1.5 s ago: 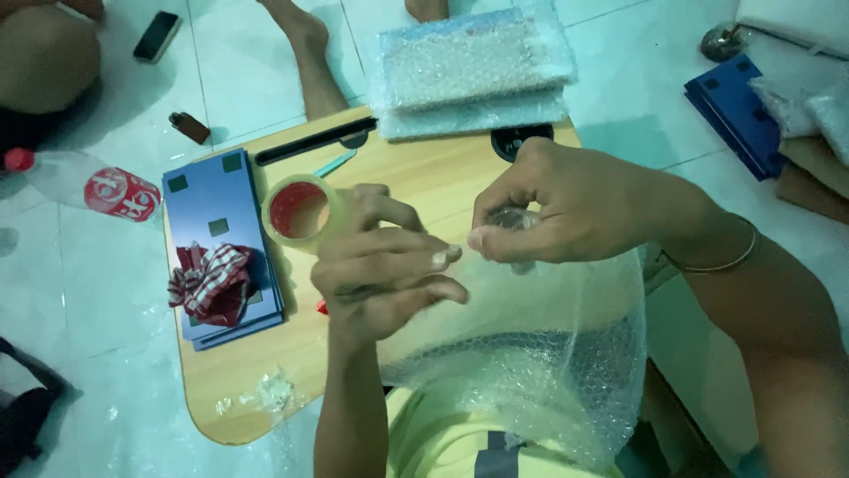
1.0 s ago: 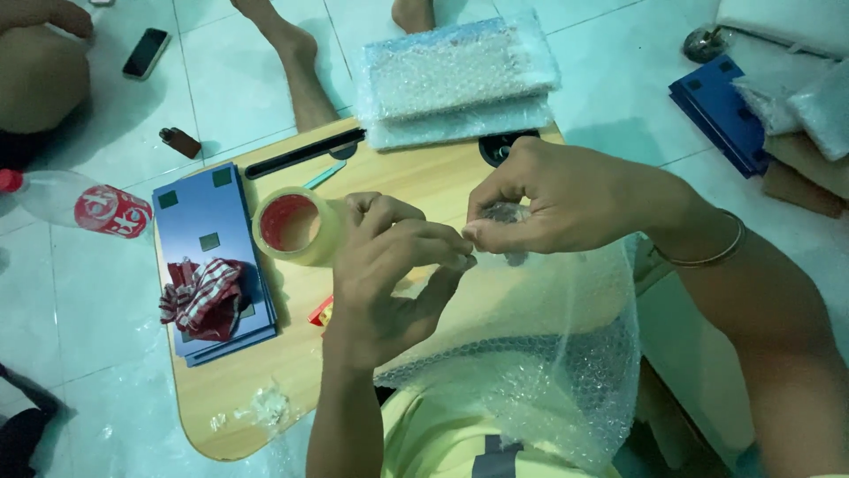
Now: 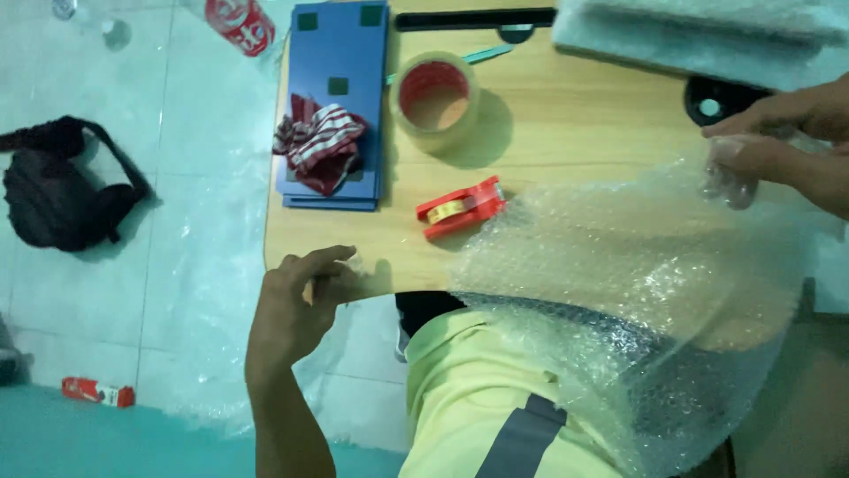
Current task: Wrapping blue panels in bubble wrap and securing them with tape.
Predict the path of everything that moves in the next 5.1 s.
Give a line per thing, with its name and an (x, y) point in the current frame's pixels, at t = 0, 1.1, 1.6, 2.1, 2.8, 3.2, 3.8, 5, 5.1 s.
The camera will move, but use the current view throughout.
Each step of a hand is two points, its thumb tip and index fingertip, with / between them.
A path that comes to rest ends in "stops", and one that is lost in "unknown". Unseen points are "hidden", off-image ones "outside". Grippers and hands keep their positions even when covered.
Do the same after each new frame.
clear bubble wrap sheet: (643, 299) hidden hidden (674, 313) (627, 264) (631, 265) (617, 265) (634, 262) (629, 260)
left hand: (341, 292)/(349, 252) (331, 287)/(344, 282) (336, 277)/(346, 274) (351, 269)/(334, 239) (361, 254)/(331, 254) (547, 252)/(517, 197) (550, 168)/(547, 146) (681, 98)/(749, 59) (690, 103)/(746, 65)

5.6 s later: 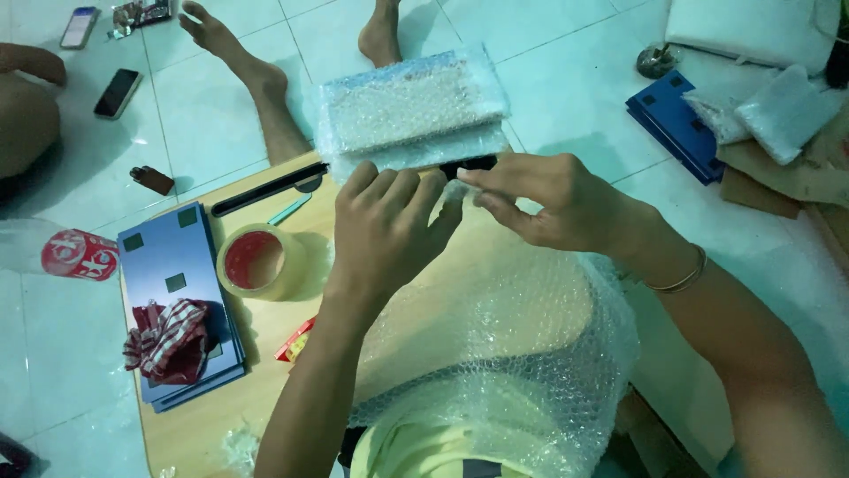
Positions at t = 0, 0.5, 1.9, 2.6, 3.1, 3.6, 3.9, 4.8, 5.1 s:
clear bubble wrap sheet: (484, 325) (493, 326) (488, 338) (486, 332) (488, 339) (473, 305) (483, 302) (450, 329) (437, 351)
left hand: (450, 183)/(442, 178) (446, 204)/(423, 199) (466, 230)/(458, 214) (448, 236)/(447, 239) (410, 221)/(417, 232) (225, 343)/(216, 340) (244, 409)/(244, 406) (294, 442)/(271, 423) (385, 319)/(321, 245)
right hand: (485, 194)/(460, 176) (496, 198)/(463, 181) (486, 222)/(490, 217) (474, 235)/(475, 226) (457, 255)/(461, 255) (527, 236)/(532, 239) (555, 258)/(555, 258) (521, 254)/(533, 243) (490, 257)/(489, 244)

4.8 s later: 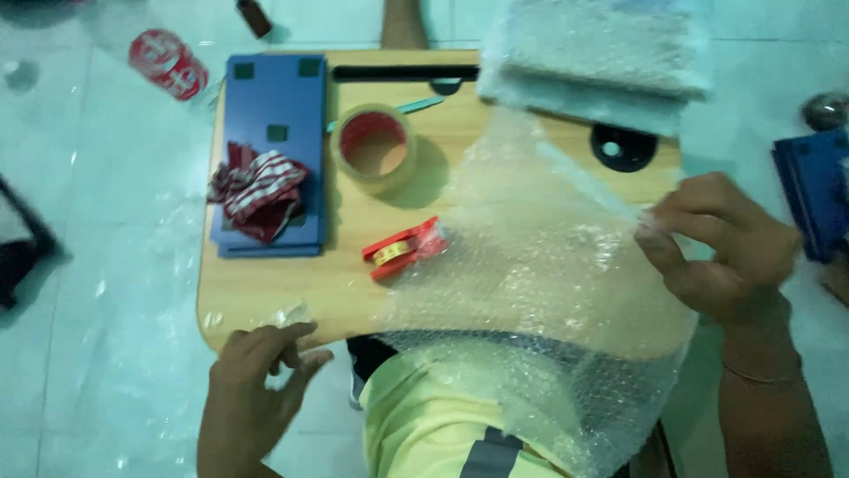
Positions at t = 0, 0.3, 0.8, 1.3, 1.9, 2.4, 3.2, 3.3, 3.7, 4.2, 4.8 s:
clear bubble wrap sheet: (544, 292) (557, 314) (570, 241) (562, 225) (524, 221) (530, 204) (543, 178) (540, 170) (552, 159) (526, 166) (522, 166)
left hand: (328, 359)/(308, 335) (472, 262)/(435, 161) (433, 193)/(452, 157) (446, 186)/(449, 126) (384, 144)/(386, 100) (363, 109)/(366, 44) outside outside (550, 196)/(561, 114) (612, 299)/(606, 268) (618, 278)/(615, 271)
right hand: (632, 232)/(652, 224) (619, 226)/(625, 211) (807, 183)/(794, 171) (725, 200)/(741, 123) (680, 209)/(672, 156) (717, 167)/(701, 154) (703, 237)/(696, 205) (691, 235)/(687, 200) (653, 281)/(685, 232) (645, 268)/(642, 261) (642, 270)/(638, 268)

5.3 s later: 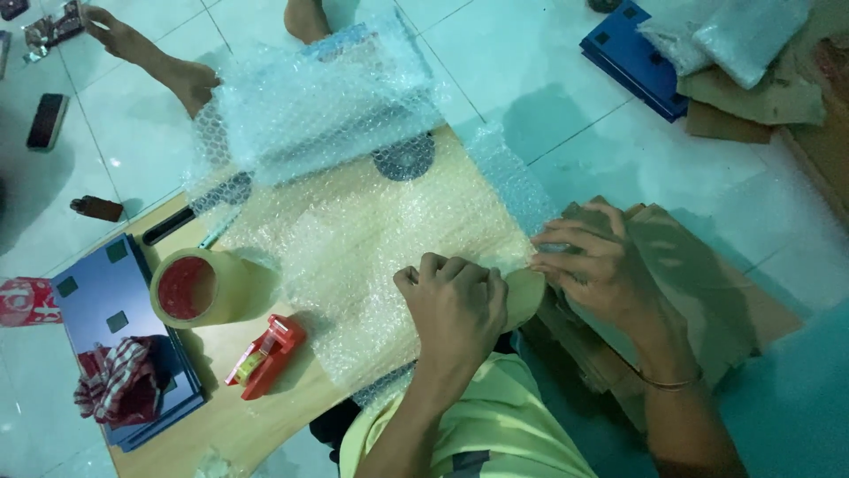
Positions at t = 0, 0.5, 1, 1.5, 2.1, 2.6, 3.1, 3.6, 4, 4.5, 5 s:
clear bubble wrap sheet: (374, 212) (392, 221) (423, 224) (421, 232) (402, 234) (402, 242) (407, 244) (406, 246) (423, 241) (439, 235) (440, 231)
left hand: (497, 272)/(492, 281) (318, 356)/(307, 354) (211, 466)/(211, 453) (259, 446)/(238, 433) (450, 418)/(438, 403) (450, 397)/(445, 383) (447, 400)/(444, 384) (436, 398)/(428, 397) (294, 420)/(279, 430) (255, 420)/(245, 411) (185, 453)/(171, 468)
right hand: (533, 265)/(529, 260) (567, 279)/(551, 265) (584, 292)/(576, 276) (568, 291)/(576, 289) (525, 328)/(538, 307) (464, 364)/(464, 357) (462, 362)/(469, 357) (463, 365)/(472, 362) (465, 366)/(475, 362) (479, 363)/(486, 356) (499, 358)/(502, 348)

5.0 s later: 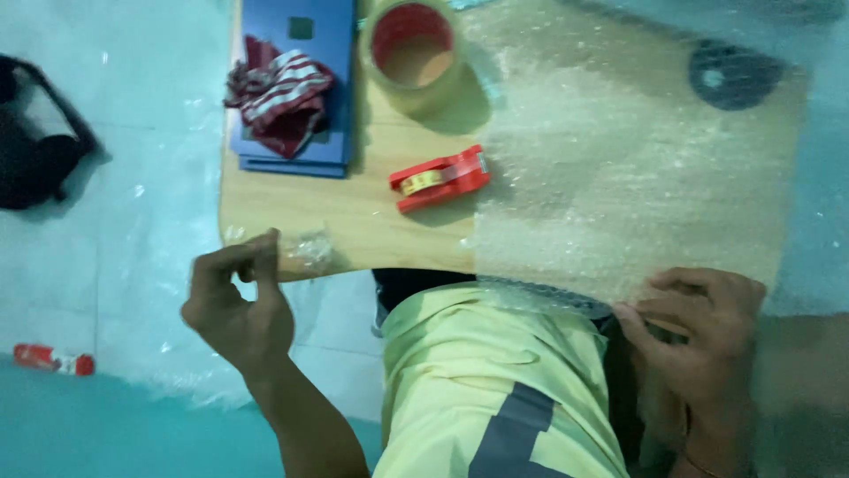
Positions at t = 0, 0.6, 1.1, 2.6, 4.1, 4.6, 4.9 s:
clear bubble wrap sheet: (643, 153) (667, 158) (661, 161) (668, 167) (672, 172) (665, 168) (681, 174)
left hand: (274, 243)/(260, 252) (339, 289)/(325, 242) (405, 320)/(384, 275) (515, 333)/(516, 323) (327, 267)/(319, 239) (347, 267)/(323, 248) (469, 274)/(478, 262)
right hand: (623, 318)/(643, 313) (627, 321)/(649, 313) (628, 371)/(624, 392) (549, 334)/(548, 328) (580, 355)/(573, 339) (526, 419)/(543, 397) (502, 272)/(524, 266)

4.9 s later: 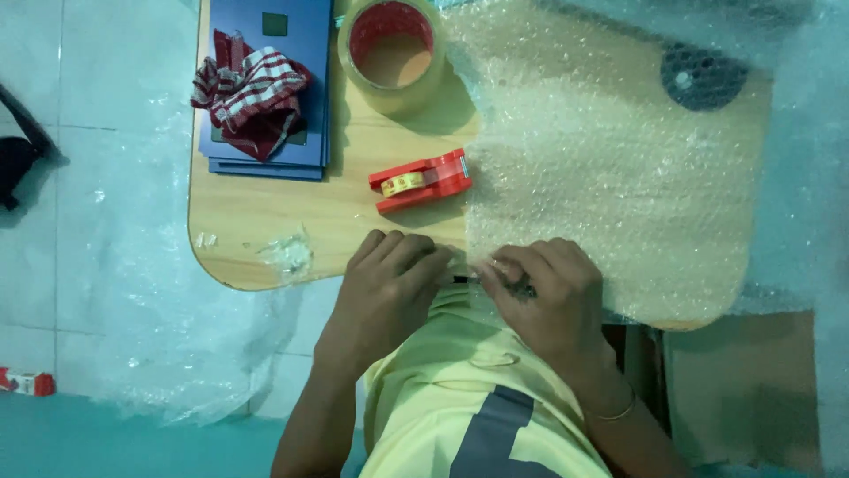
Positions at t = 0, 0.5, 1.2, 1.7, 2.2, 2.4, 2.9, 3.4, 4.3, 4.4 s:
clear bubble wrap sheet: (637, 159) (627, 155) (608, 164) (609, 164) (570, 120) (568, 110) (549, 124) (571, 144) (585, 145) (585, 145)
left hand: (442, 272)/(449, 260) (445, 252)/(450, 253) (273, 248)/(279, 252) (294, 278)/(297, 272) (408, 291)/(397, 263) (454, 275)/(449, 248) (464, 265)/(457, 248) (535, 242)/(532, 173) (445, 108)/(448, 103) (447, 108)/(445, 103)
right hand: (474, 268)/(494, 260) (471, 260)/(490, 251) (471, 266)/(490, 257) (467, 267)/(487, 260) (688, 254)/(670, 256) (836, 198)/(805, 179) (693, 258)/(696, 236) (734, 212)/(721, 201) (499, 149)/(518, 88) (501, 152)/(518, 87)

